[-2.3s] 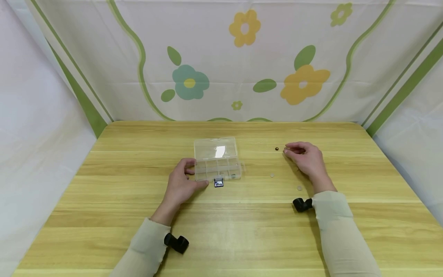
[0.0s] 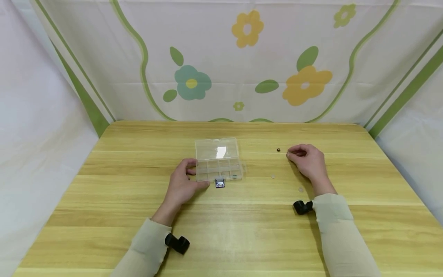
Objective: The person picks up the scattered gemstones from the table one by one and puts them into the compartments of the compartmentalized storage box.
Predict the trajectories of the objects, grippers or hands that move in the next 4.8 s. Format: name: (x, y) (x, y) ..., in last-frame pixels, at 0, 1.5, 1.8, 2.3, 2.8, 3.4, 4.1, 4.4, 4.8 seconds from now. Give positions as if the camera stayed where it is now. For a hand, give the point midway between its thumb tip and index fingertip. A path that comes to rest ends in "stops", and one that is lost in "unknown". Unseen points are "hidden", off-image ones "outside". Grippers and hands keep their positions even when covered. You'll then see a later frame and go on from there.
small clear gemstone: (287, 154) (284, 148) (280, 147) (271, 149) (267, 150) (261, 152) (251, 155) (246, 157) (241, 159)
right hand: (290, 153) (286, 148) (282, 147) (273, 149) (269, 150) (263, 152) (252, 156) (247, 158) (241, 161)

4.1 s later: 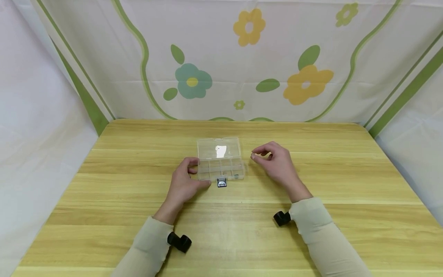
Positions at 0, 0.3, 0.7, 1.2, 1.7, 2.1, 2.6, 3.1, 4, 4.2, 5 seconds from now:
small clear gemstone: (252, 155) (247, 156) (242, 158) (239, 160) (235, 162) (233, 164) (231, 165) stops
right hand: (253, 155) (248, 157) (242, 160) (239, 161) (236, 164) (232, 166) (230, 166) (231, 167) (232, 166) (233, 165) (262, 157)

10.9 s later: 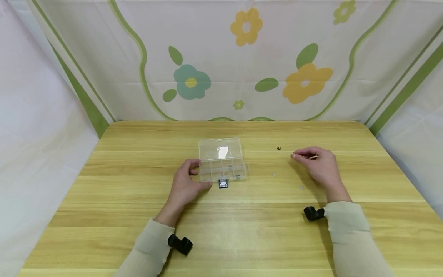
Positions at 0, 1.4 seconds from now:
small yellow gemstone: (292, 155) (256, 154)
right hand: (295, 155) (258, 154)

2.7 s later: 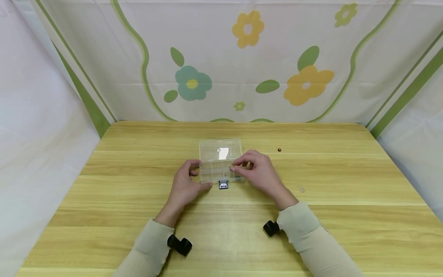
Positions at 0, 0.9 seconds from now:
small yellow gemstone: (230, 167) (222, 172)
right hand: (231, 169) (222, 175)

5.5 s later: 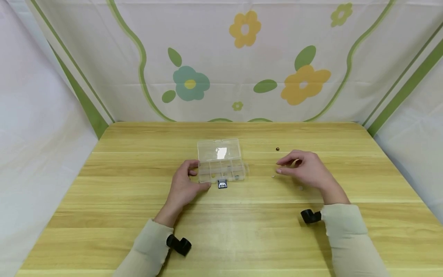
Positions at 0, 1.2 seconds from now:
right hand: (279, 169) (299, 186)

